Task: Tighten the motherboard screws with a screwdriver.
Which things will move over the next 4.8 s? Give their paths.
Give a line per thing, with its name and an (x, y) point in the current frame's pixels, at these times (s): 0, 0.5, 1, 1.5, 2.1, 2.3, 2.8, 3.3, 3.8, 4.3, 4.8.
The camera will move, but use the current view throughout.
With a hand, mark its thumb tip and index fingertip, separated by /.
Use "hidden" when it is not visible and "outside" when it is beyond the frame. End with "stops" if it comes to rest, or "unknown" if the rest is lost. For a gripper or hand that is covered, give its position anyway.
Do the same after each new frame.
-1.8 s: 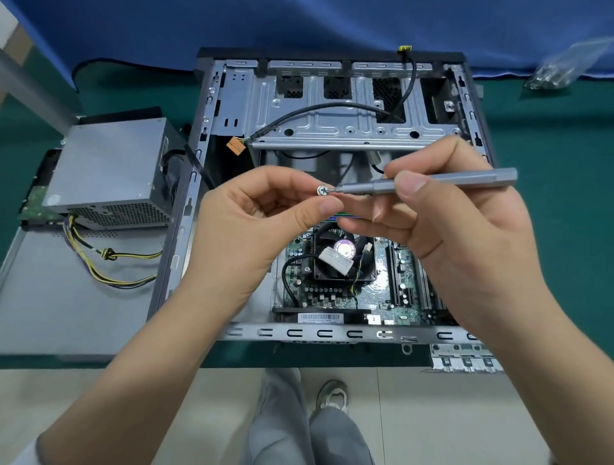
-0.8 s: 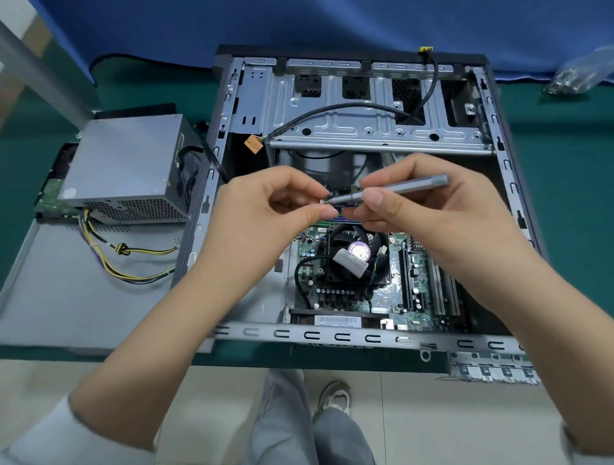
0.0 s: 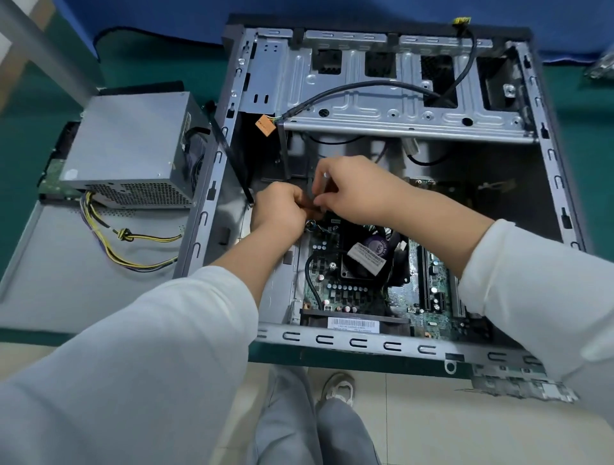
slim gray screwdriver: (322, 188) (317, 196) (315, 201) hidden hidden hidden (379, 141) outside (260, 28) (264, 26) (263, 23)
small silver screw: hidden hidden hidden hidden hidden hidden (331, 162) (195, 15) hidden hidden hidden
left hand: (316, 214)/(319, 211) (307, 212)/(314, 207) (302, 217)/(311, 210) (309, 219)/(314, 212) (307, 211)/(306, 215) (307, 213)/(308, 218) (330, 174)/(341, 155) (199, 26)/(199, 11) (207, 102)/(214, 101) (201, 102)/(221, 106) (224, 86)/(236, 86)
right hand: (315, 199)/(314, 194) (317, 206)/(312, 200) (323, 189)/(319, 187) (310, 186)/(329, 186) (314, 193)/(318, 187) (323, 192)/(324, 195) (353, 143)/(354, 141) outside (239, 15)/(241, 34) (244, 14)/(245, 34) (244, 13)/(244, 31)

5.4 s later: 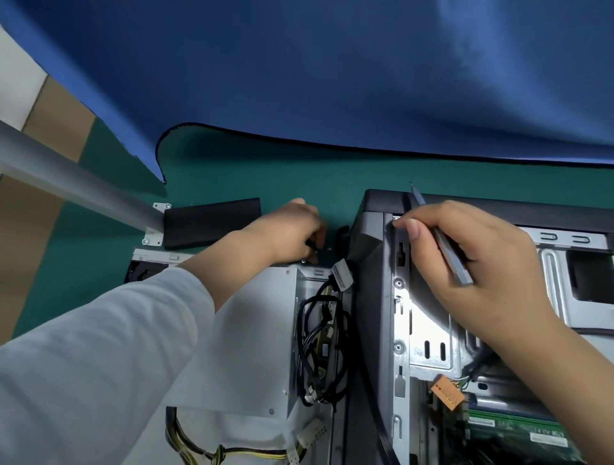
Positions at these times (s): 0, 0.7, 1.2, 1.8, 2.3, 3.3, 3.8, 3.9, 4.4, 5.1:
slim gray screwdriver: (439, 235) (440, 234) (440, 234) (445, 246) hidden hidden outside outside outside (486, 438)
small silver screw: hidden hidden (303, 254) (316, 213) (523, 415) outside outside outside hidden hidden
left hand: (318, 255)/(320, 244) (309, 242)/(310, 235) (300, 257)/(299, 251) (308, 216)/(305, 218) (507, 396)/(554, 429) outside outside outside outside/(457, 411) outside/(436, 461)
right hand: (415, 222)/(397, 222) (414, 220)/(399, 222) (413, 220)/(396, 220) (411, 231)/(389, 233) outside unknown

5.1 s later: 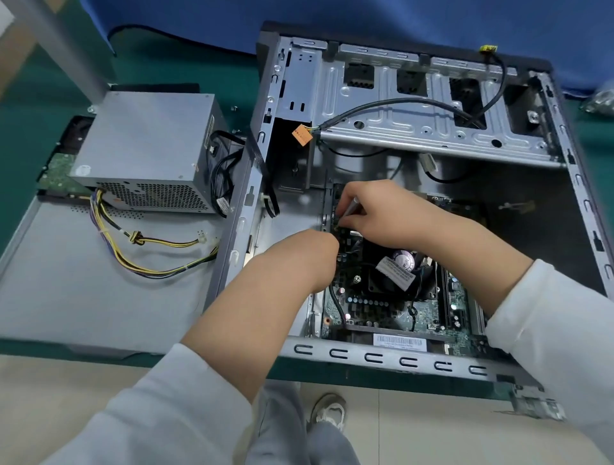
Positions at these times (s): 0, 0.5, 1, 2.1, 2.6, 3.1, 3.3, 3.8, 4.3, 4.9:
slim gray screwdriver: (348, 212) (346, 211) (346, 208) hidden hidden hidden hidden hidden hidden (368, 29)
left hand: (315, 258)/(322, 260) (316, 260)/(323, 264) (316, 261)/(326, 262) (313, 256)/(322, 262) (312, 258)/(317, 262) (314, 220)/(307, 211) (329, 222)/(327, 220) (337, 223)/(327, 218) (331, 225)/(327, 223) (336, 113)/(331, 100)
right hand: (336, 220)/(338, 216) (336, 219)/(337, 211) (340, 219)/(335, 213) (338, 191)/(361, 199) (341, 199)/(353, 200) (348, 199)/(351, 203) (349, 201)/(337, 204) (335, 197)/(329, 186) (340, 185)/(337, 179) (338, 21)/(332, 53)

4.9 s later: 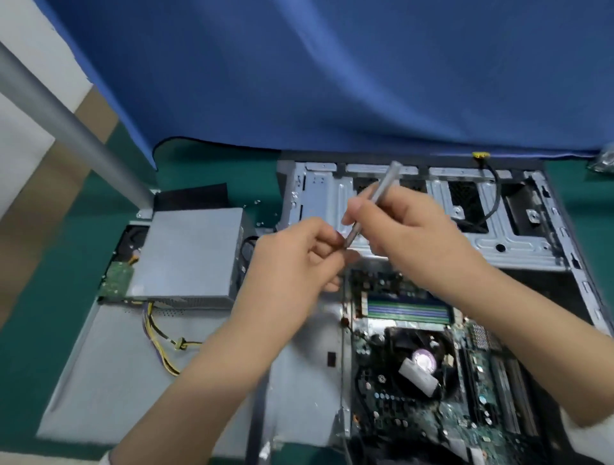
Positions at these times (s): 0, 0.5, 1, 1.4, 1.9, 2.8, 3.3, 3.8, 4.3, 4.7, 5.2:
slim gray screwdriver: (370, 204) (301, 164) (306, 164) (306, 162) (307, 162) (301, 155) (381, 253) (481, 404) (503, 413) (477, 390) (400, 310)
small silver screw: hidden hidden hidden hidden hidden (263, 191) (293, 253) (392, 394) (406, 385) (393, 356) hidden
left hand: (349, 255)/(345, 251) (249, 190)/(237, 187) (268, 219)/(258, 215) (262, 218)/(265, 216) (259, 214)/(269, 216) (262, 193)/(264, 189) (293, 254)/(285, 252) (414, 410)/(400, 404) (422, 393)/(400, 381) (416, 373)/(386, 344) (345, 349)/(356, 331)
right hand: (345, 198)/(343, 222) (290, 162)/(281, 161) (296, 166)/(286, 161) (297, 164)/(286, 161) (296, 161)/(287, 161) (287, 158)/(275, 147) (368, 253)/(369, 253) (465, 407)/(459, 402) (462, 406)/(475, 415) (459, 401)/(450, 382) (383, 317)/(393, 314)

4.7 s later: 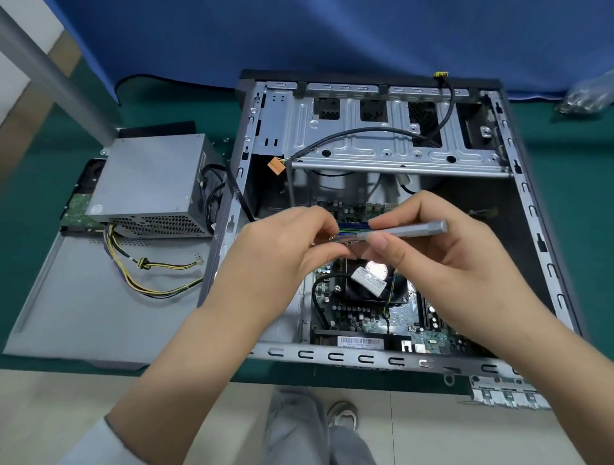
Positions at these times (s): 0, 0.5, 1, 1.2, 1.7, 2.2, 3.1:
slim gray screwdriver: (391, 233) (351, 216) (327, 223) (324, 224) (321, 222) hidden hidden
left hand: (352, 248)/(329, 232) (304, 265)/(317, 252) (307, 274)/(304, 276) (306, 275)/(301, 277) (305, 274)/(300, 278) (302, 274)/(300, 278) (304, 273)/(305, 275)
right hand: (374, 241)/(371, 233) (336, 225)/(345, 220) (320, 228)/(321, 222) (318, 228)/(317, 222) (315, 225)/(317, 219) (328, 216)/(331, 217) (336, 211)/(327, 216)

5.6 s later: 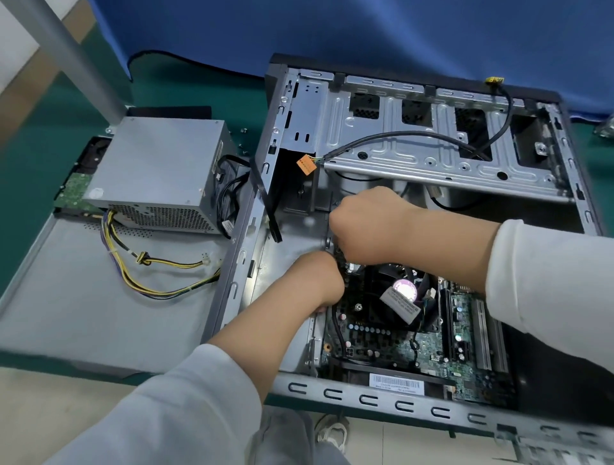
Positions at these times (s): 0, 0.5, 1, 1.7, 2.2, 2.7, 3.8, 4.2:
slim gray screwdriver: hidden hidden hidden (384, 178) (303, 48) (288, 53) (291, 46) (375, 105)
small silver screw: hidden hidden hidden hidden hidden hidden (235, 98) (280, 91)
right hand: (348, 231)/(356, 233) (361, 230)/(362, 235) (345, 230)/(354, 230) (364, 169)/(373, 182) (270, 26)/(259, 57) (266, 38)/(265, 57) (270, 29)/(259, 46) (343, 102)/(363, 87)

